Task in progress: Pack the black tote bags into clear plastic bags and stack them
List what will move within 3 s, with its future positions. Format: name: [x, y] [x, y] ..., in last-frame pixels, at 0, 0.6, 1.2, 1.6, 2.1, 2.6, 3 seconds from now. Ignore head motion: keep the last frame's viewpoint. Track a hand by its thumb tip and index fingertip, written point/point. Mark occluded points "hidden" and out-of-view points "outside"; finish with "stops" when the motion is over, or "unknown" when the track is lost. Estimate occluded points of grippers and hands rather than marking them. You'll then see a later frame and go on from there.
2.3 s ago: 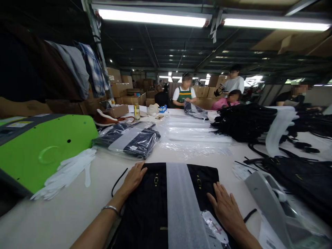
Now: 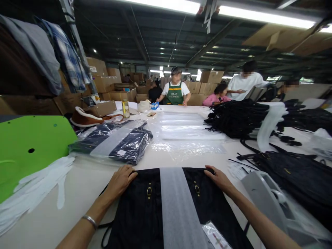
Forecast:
black tote bag with white foam band: [179, 218] [176, 221] [167, 197] stops
left hand: [136, 173]/[136, 173] [136, 168]/[132, 176] [146, 175]/[143, 167] [148, 167]/[147, 161] [176, 137]/[175, 132] [175, 139]/[173, 138] [172, 135]/[172, 136]
right hand: [205, 170]/[204, 167] [202, 162]/[205, 172] [193, 159]/[194, 154] [189, 167]/[190, 162] stops

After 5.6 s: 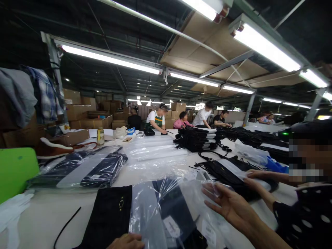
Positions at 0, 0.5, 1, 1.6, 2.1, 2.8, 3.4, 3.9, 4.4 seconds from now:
black tote bag with white foam band: [145, 225] [145, 225] [145, 225] [145, 225] [145, 225] [145, 225] [145, 225] [145, 225] [155, 229]
clear plastic bag: [174, 214] [157, 152] [125, 192] [118, 203] [110, 208] [137, 192] [143, 127] [140, 158] [141, 162]

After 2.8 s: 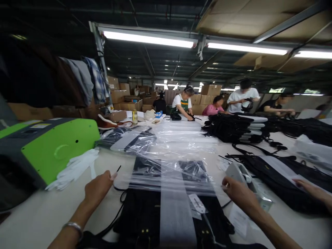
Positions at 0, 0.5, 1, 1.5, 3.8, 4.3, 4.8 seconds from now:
black tote bag with white foam band: [174, 195] [174, 195] [174, 195] [172, 182] hidden [180, 177] [176, 187]
clear plastic bag: [166, 166] [175, 107] [167, 138] [168, 142] hidden [180, 177] [178, 189]
left hand: [118, 172]/[115, 180] [119, 104]/[120, 104] [138, 158]/[139, 161] [141, 153]/[142, 156] unknown
right hand: [222, 186]/[223, 186] [233, 123]/[237, 122] [195, 157]/[199, 160] [196, 156]/[199, 163] unknown

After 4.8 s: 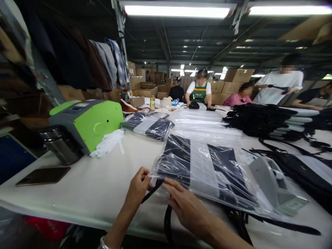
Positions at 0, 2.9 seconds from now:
black tote bag with white foam band: [202, 169] [195, 169]
left hand: [153, 174]/[150, 178] [277, 220]/[282, 211]
right hand: [175, 200]/[164, 187] [286, 205]/[291, 213]

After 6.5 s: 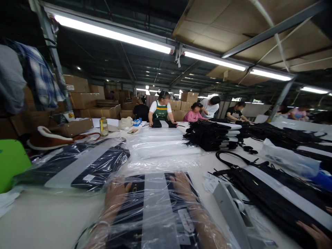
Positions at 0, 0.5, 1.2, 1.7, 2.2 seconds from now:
black tote bag with white foam band: [157, 211] [156, 224] [153, 203] [155, 208] [153, 208]
clear plastic bag: [157, 218] outside [158, 244] outside outside
left hand: [129, 184]/[123, 177] outside/[114, 244] outside outside outside/[215, 236]
right hand: [172, 181]/[171, 177] [154, 244]/[151, 218] [136, 248]/[133, 219] outside outside

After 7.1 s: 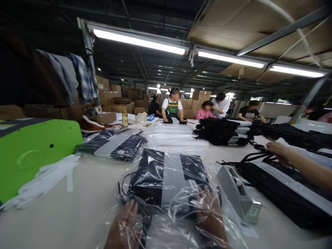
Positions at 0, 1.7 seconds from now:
left hand: [133, 223]/[134, 204] [130, 215]/[131, 197]

